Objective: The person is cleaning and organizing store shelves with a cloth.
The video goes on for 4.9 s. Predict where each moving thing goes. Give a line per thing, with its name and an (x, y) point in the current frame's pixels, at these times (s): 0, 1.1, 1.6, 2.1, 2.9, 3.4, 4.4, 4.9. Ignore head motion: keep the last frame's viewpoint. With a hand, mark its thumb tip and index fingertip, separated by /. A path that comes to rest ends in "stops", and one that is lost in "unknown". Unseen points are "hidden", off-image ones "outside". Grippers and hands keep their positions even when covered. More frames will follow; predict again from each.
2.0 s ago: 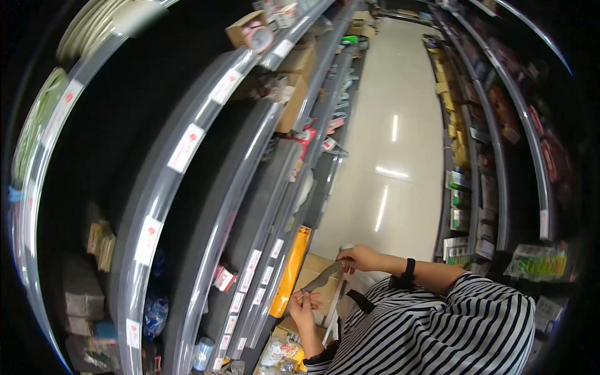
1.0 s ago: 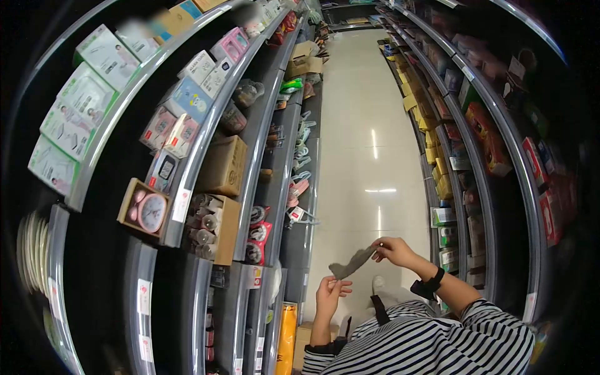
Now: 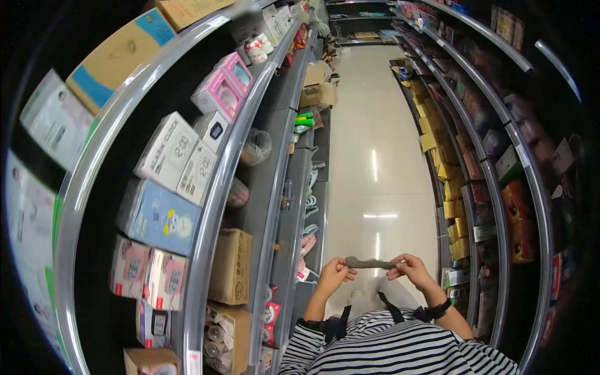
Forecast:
gray cleaning cloth: (369, 263) (338, 128) (318, 99) (302, 101) (272, 125) (268, 144) hidden hidden
left hand: (346, 265)/(348, 262) (323, 137)/(324, 137) (308, 108)/(307, 109) (296, 111)/(294, 114) (279, 119)/(271, 126) (268, 125)/(258, 133) (246, 144)/(239, 151) (245, 146)/(238, 153)
right hand: (398, 262)/(393, 260) (353, 116)/(349, 118) (329, 88)/(326, 89) (301, 89)/(299, 92) (283, 120)/(273, 124) (273, 128)/(260, 131) (254, 127)/(242, 131) (250, 129)/(240, 133)

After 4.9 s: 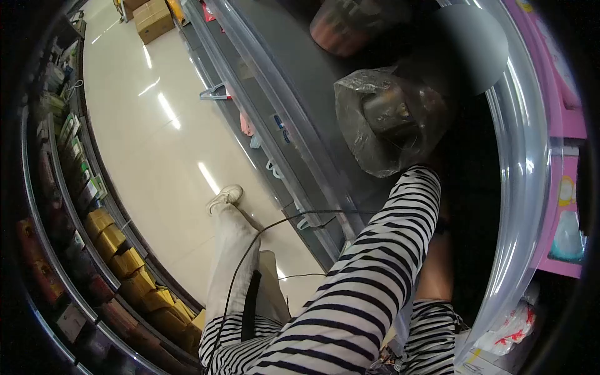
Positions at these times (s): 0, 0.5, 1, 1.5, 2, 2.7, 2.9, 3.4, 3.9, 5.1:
gray cleaning cloth: hidden hidden (388, 199) (408, 248) (357, 272) (374, 119) (324, 50) (330, 79) (295, 77) (329, 128)
clear airtight container with blue-rimmed lid: (349, 24) (349, 24) (349, 24) (347, 15) (330, 14) (294, 15) (253, 44) (238, 78) (226, 90) (263, 111)
left hand: (408, 150)/(409, 134) (412, 177)/(414, 161) (379, 230)/(388, 214) (365, 15)/outside (376, 16)/outside (257, 32)/outside (206, 77)/outside (178, 110)/outside (176, 8)/outside (223, 34)/(244, 26)

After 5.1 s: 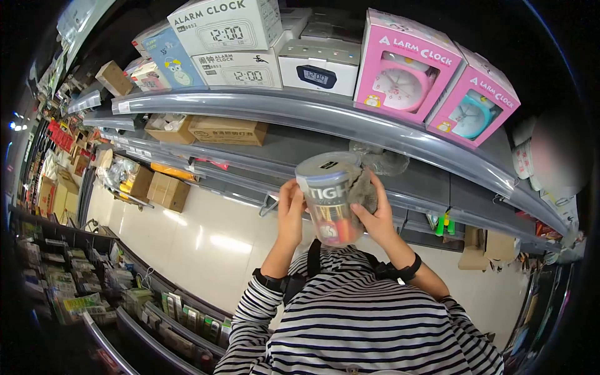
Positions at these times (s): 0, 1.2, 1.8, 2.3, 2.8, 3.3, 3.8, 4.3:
gray cleaning cloth: (364, 190) (349, 226) (366, 190) (355, 198) (342, 207) (326, 217) (382, 227) (381, 237)
clear airtight container with blue-rimmed lid: (333, 199) (292, 200) (327, 201) (352, 231) (336, 215) (328, 184) (297, 157) (290, 125)
left hand: (300, 188)/(295, 175) (250, 202)/(278, 176) (331, 210)/(301, 177) (329, 228)/(316, 168) (309, 193)/(320, 179) (319, 180)/(292, 162) (284, 140)/(253, 141) (298, 125)/(262, 107)
right hand: (353, 202)/(368, 168) (351, 229)/(346, 207) (366, 186)/(361, 170) (353, 206)/(343, 209) (360, 197)/(356, 192) (348, 226)/(336, 214) (392, 219)/(387, 211) (391, 233)/(388, 226)

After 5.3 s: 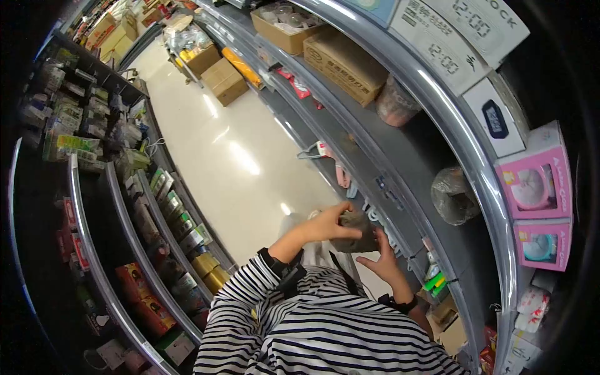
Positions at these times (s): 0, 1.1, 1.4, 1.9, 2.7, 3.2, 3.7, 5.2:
gray cleaning cloth: (355, 232) (233, 116) (232, 85) (209, 29) (210, 60) (224, 62) (273, 58) (271, 22)
left hand: (357, 229)/(356, 214) (197, 117)/(199, 108) (209, 81)/(216, 64) (199, 23)/(212, 21) (237, 23)/(241, 22) (298, 23)/(311, 15) (285, 20)/(293, 16) (265, 31)/(276, 12)
right hand: (364, 249)/(372, 228) (279, 110)/(275, 107) (238, 73)/(238, 78) (241, 11)/(233, 18) (210, 56)/(226, 48) (226, 55)/(245, 53) (278, 53)/(290, 53) (258, 24)/(270, 14)

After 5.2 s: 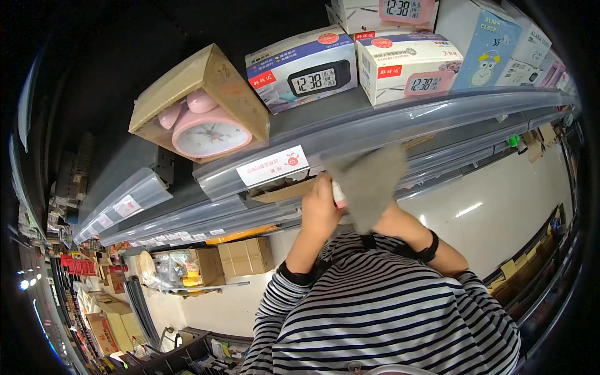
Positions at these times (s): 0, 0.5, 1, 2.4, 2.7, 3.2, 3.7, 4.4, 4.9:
gray cleaning cloth: (370, 183) (375, 179) (387, 179) (403, 186) (403, 187) (393, 190) (390, 184) (376, 186) (381, 171)
light bulb in white paper sleeve: (337, 193) (347, 185) (359, 183) hidden hidden hidden hidden hidden hidden
clear glass light bulb: hidden hidden hidden hidden hidden hidden hidden (314, 189) (324, 181)
white paper bulb sleeve: hidden hidden hidden hidden hidden hidden hidden (333, 183) (344, 175)
left hand: (342, 196)/(329, 168) (349, 195)/(341, 168) (375, 192)/(354, 159) (309, 144)/(302, 129) (299, 153)/(292, 139) (280, 158)/(274, 143) (283, 170)/(278, 154) (333, 193)/(310, 172) (342, 191)/(317, 163)
right hand: (357, 201)/(350, 177) (360, 187)/(355, 168) (385, 170)/(366, 159) (407, 176)/(404, 165) (408, 177)/(404, 166) (401, 180)/(391, 167) (400, 173)/(389, 161) (361, 191)/(359, 173) (365, 168)/(366, 159)

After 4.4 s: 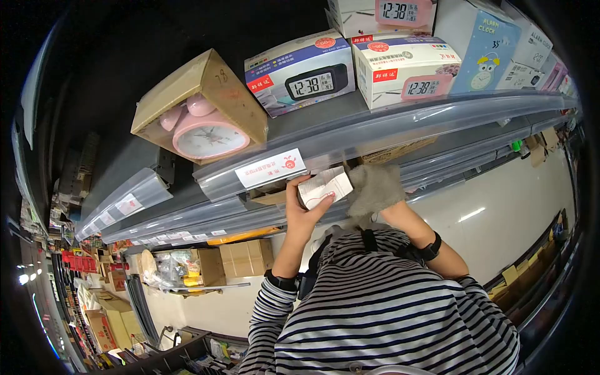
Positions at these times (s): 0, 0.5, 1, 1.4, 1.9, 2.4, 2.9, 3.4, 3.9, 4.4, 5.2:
gray cleaning cloth: (375, 189) (381, 175) (364, 165) (346, 164) (343, 187) (346, 198) (358, 194) (368, 186) (366, 190) (368, 191) (381, 168)
clear glass light bulb: (313, 192) (323, 184) (301, 183) (277, 183) (304, 183) (308, 183) (328, 188) (342, 190) (345, 190) (357, 174) (334, 171)
white paper bulb sleeve: (328, 187) (340, 178) (317, 179) (306, 178) hidden hidden hidden (289, 183) (289, 183) (289, 183) hidden
left hand: (332, 196)/(309, 175) (341, 194)/(316, 166) (308, 186)/(288, 173) (262, 189)/(257, 180) (299, 188)/(287, 170) (311, 188)/(306, 165) (331, 197)/(310, 167) (340, 207)/(334, 170) (343, 203)/(345, 177) (315, 182)/(297, 167) (333, 178)/(322, 164)
right hand: (360, 194)/(358, 177) (365, 172)/(366, 163) (349, 163)/(348, 153) (338, 157)/(334, 150) (338, 190)/(331, 172) (332, 196)/(328, 183) (337, 202)/(332, 165) (351, 182)/(355, 168) (353, 168)/(345, 165) (372, 151)/(361, 151) (353, 159)/(362, 141)

